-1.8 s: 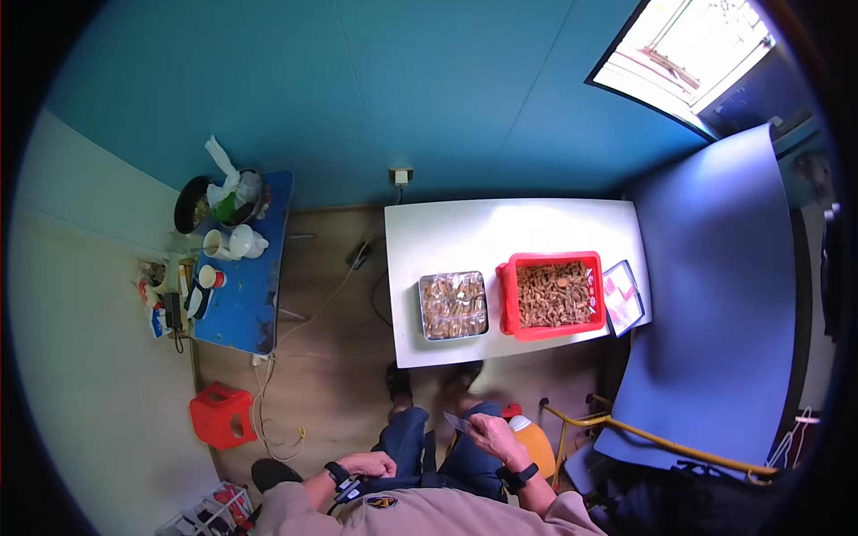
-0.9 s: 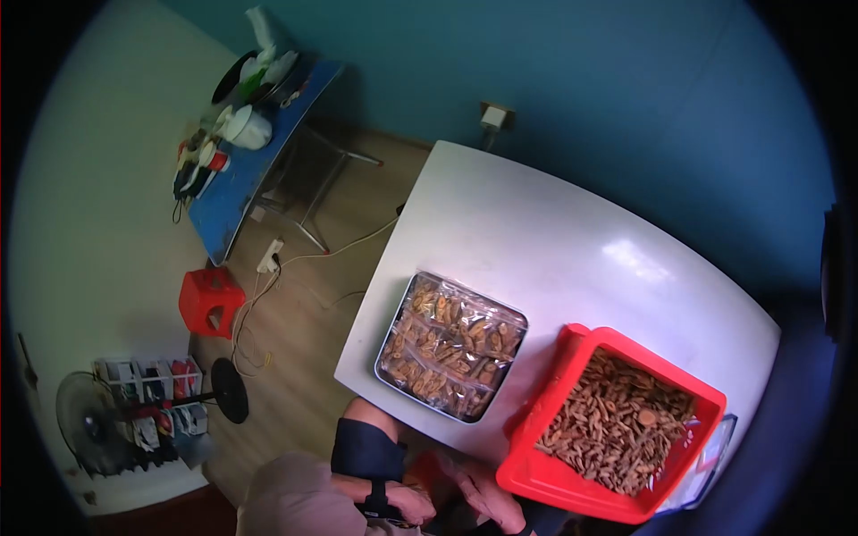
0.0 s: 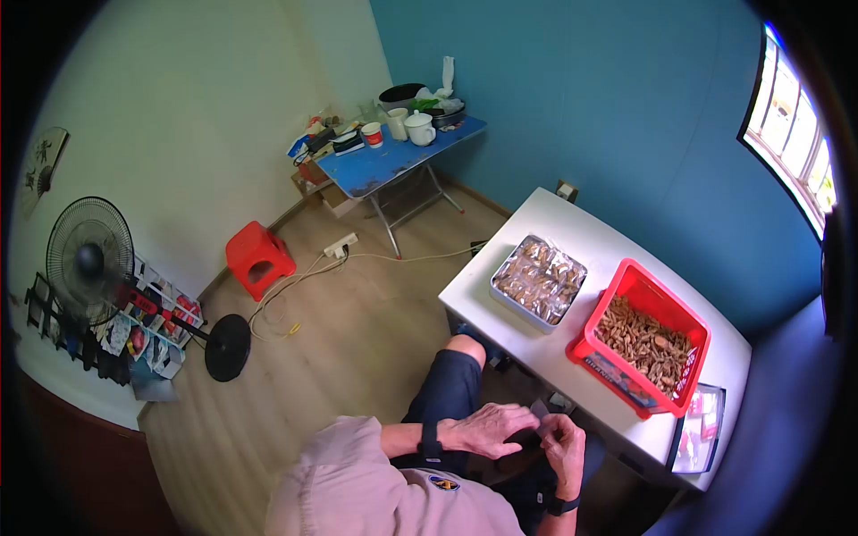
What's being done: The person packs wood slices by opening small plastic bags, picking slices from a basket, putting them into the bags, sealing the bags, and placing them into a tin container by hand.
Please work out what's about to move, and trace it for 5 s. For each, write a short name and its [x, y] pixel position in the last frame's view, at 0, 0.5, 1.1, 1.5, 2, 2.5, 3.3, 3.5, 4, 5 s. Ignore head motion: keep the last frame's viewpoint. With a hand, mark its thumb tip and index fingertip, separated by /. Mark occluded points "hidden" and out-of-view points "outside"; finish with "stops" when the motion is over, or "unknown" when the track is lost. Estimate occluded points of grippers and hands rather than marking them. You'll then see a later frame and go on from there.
small clear plastic zip bag: [540, 414] [524, 434] [498, 461] [524, 453] [568, 389] [589, 392] [560, 450] [560, 449] [552, 463] [532, 491]
left hand: [512, 446]/[533, 422] [492, 476]/[515, 447] [503, 469]/[517, 444] [528, 462]/[541, 441] [576, 399]/[585, 392] [580, 403]/[600, 383] [259, 439]/[251, 443] [260, 469]/[254, 471] [235, 519]/[232, 519] [473, 394]/[476, 397]
right hand: [546, 428]/[545, 419] [500, 464]/[512, 451] [514, 462]/[524, 450] [544, 452]/[547, 446] [575, 403]/[576, 392] [597, 405]/[591, 391] [568, 452]/[568, 448] [570, 453]/[570, 449] [575, 452]/[575, 452] [545, 497]/[547, 487]

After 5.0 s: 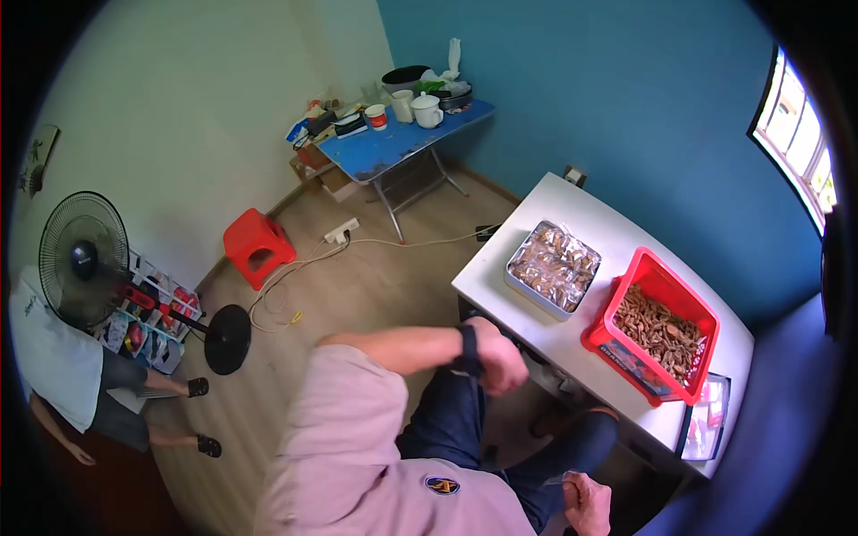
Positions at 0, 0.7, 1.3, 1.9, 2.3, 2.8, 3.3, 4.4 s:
small clear plastic zip bag: [555, 481] [600, 454] [648, 378] [651, 337] [648, 339] [646, 285] [633, 282] [638, 309]
left hand: [492, 384]/[494, 387] [582, 476]/[620, 435] [642, 396]/[664, 373] [654, 361]/[666, 333] [655, 359]/[660, 336] [656, 306]/[654, 282] [645, 303]/[638, 276] [647, 325]/[648, 301]
right hand: [568, 486]/[570, 476] [601, 466]/[604, 461] [652, 398]/[649, 380] [655, 361]/[655, 333] [657, 366]/[654, 334] [681, 323]/[679, 305] [659, 344]/[658, 342] [673, 334]/[672, 328]

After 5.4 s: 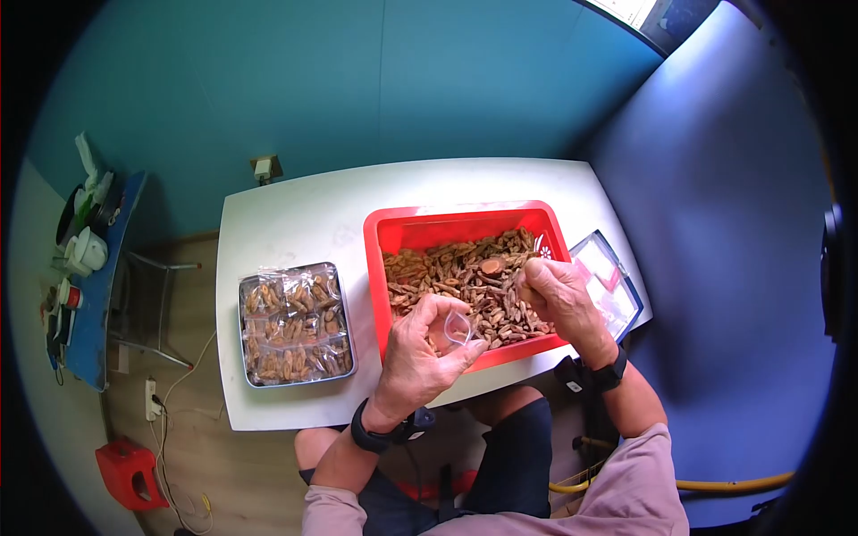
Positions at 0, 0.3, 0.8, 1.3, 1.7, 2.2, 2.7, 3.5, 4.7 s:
small clear plastic zip bag: [456, 328] [455, 327] [454, 326] [452, 326] [452, 327] [452, 328] [455, 329] [458, 331] [394, 313]
brown wood slice: [516, 277] [501, 296] [504, 301] [500, 300] [511, 292] [513, 311] [514, 297] [468, 322] [391, 314]
left hand: [480, 342]/[465, 310] [479, 341]/[465, 309] [481, 341]/[465, 307] [480, 341]/[462, 306] [478, 342]/[462, 306] [481, 344]/[462, 307] [480, 343]/[466, 310] [486, 339]/[467, 319] [434, 323]/[400, 289]
right hand: [525, 266]/[516, 289] [518, 293]/[502, 296] [510, 290]/[499, 297] [511, 278]/[502, 291] [517, 276]/[503, 281] [512, 310]/[511, 295] [526, 289]/[520, 279] [475, 330]/[473, 310] [447, 337]/[447, 336]

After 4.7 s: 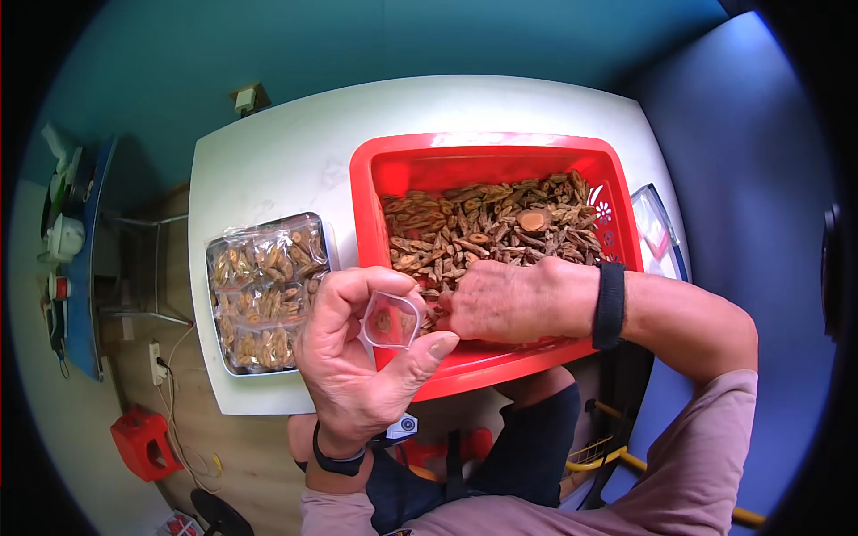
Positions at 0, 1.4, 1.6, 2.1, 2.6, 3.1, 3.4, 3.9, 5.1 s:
small clear plastic zip bag: [390, 322] [463, 346] [481, 344] [476, 343] [482, 335] [480, 336] [474, 342] [356, 350] [394, 343]
brown wood slice: hidden [576, 311] [600, 289] [573, 299] [543, 302] [511, 355] [484, 360] hidden hidden
left hand: [455, 337]/[400, 281] [507, 351]/[479, 322] [523, 356]/[499, 325] [520, 355]/[495, 322] [513, 344]/[491, 310] [514, 346]/[493, 312] [516, 346]/[493, 317] [428, 355]/[370, 309] [450, 349]/[406, 307]
right hand: [470, 321]/[469, 318] [601, 280]/[579, 280] [616, 261]/[594, 293] [592, 287]/[581, 270] [555, 325]/[558, 303] [527, 362]/[533, 347] [506, 357]/[502, 336] [535, 303]/[514, 300] [508, 286]/[523, 273]

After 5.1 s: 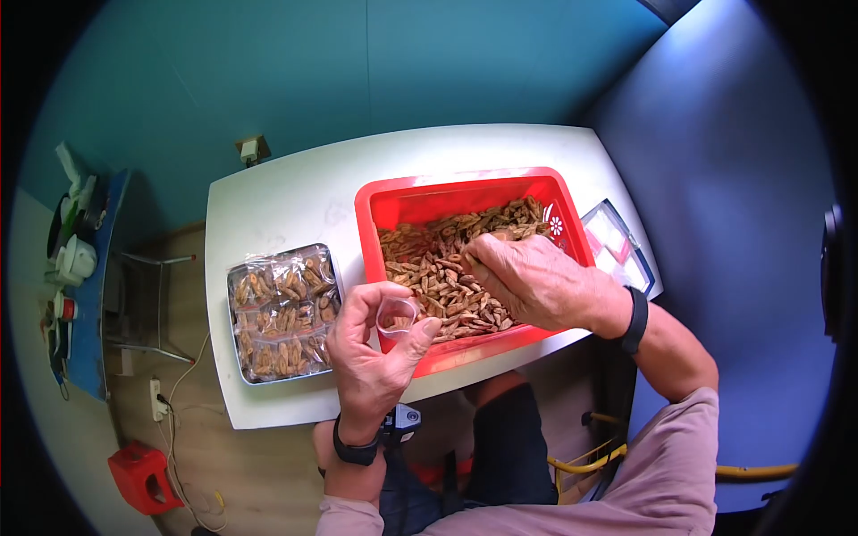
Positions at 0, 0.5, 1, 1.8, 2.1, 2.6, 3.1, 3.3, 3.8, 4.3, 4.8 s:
small clear plastic zip bag: [395, 318] [402, 314] [407, 315] [435, 323] [435, 322] [427, 325] [333, 314] [337, 311] [357, 326] [357, 324] [364, 329]
brown wood slice: [469, 259] [482, 272] [507, 283] [490, 292] [459, 307] [427, 324] hidden hidden hidden hidden hidden
left hand: [437, 319]/[403, 291] [440, 316]/[411, 290] [442, 316]/[414, 293] [467, 327]/[445, 301] [469, 325]/[445, 299] [466, 321]/[440, 298] [386, 310]/[347, 283] [384, 309]/[343, 283] [398, 326]/[364, 300] [399, 323]/[364, 297] [403, 320]/[373, 302]
right hand: [474, 275]/[484, 265] [490, 271]/[488, 270] [494, 290]/[484, 284] [494, 292]/[492, 282] [474, 306]/[468, 289] [444, 321]/[438, 310] [471, 294]/[463, 293] [454, 314]/[440, 314] [444, 304]/[427, 300] [478, 302]/[471, 300] [455, 312]/[465, 301]

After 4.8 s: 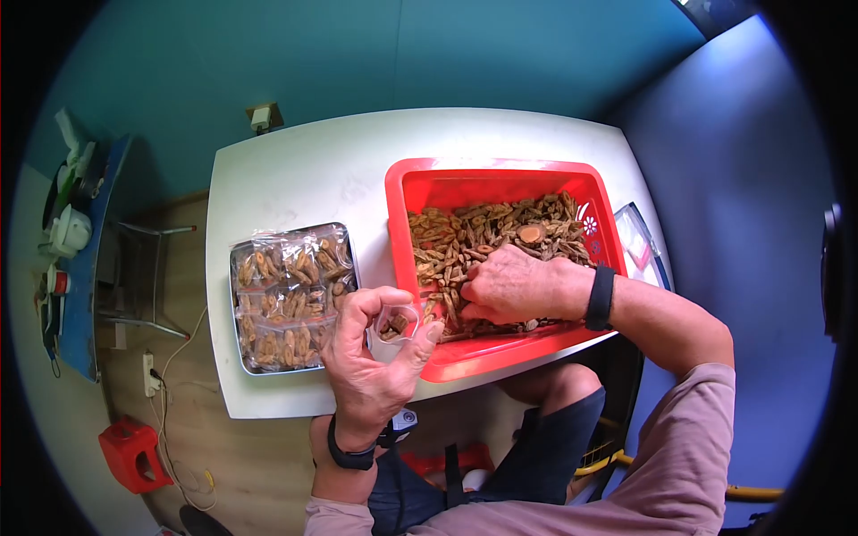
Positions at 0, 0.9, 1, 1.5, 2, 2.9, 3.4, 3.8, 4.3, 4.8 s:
small clear plastic zip bag: [393, 328] [473, 347] [478, 345] [487, 336] [475, 345] [533, 368] [533, 495] [508, 523] [456, 513] [372, 434]
brown wood slice: hidden [530, 311] [548, 311] [514, 329] [480, 347] hidden hidden hidden hidden hidden
left hand: [437, 320]/[405, 298] [502, 342]/[482, 324] [507, 342]/[489, 324] [515, 333]/[496, 314] [508, 341]/[489, 321] [524, 400]/[517, 321] [535, 495]/[537, 477] [508, 523]/[510, 516] [461, 509]/[457, 499] [340, 428]/[340, 423]
right hand: [481, 308]/[491, 296] [530, 306]/[543, 299] [545, 308]/[555, 301] [527, 320]/[529, 307] [490, 341]/[495, 324] [558, 356]/[554, 356] [557, 490]/[552, 479] [523, 520]/[520, 503] [473, 513]/[467, 502] [419, 456]/[403, 436]

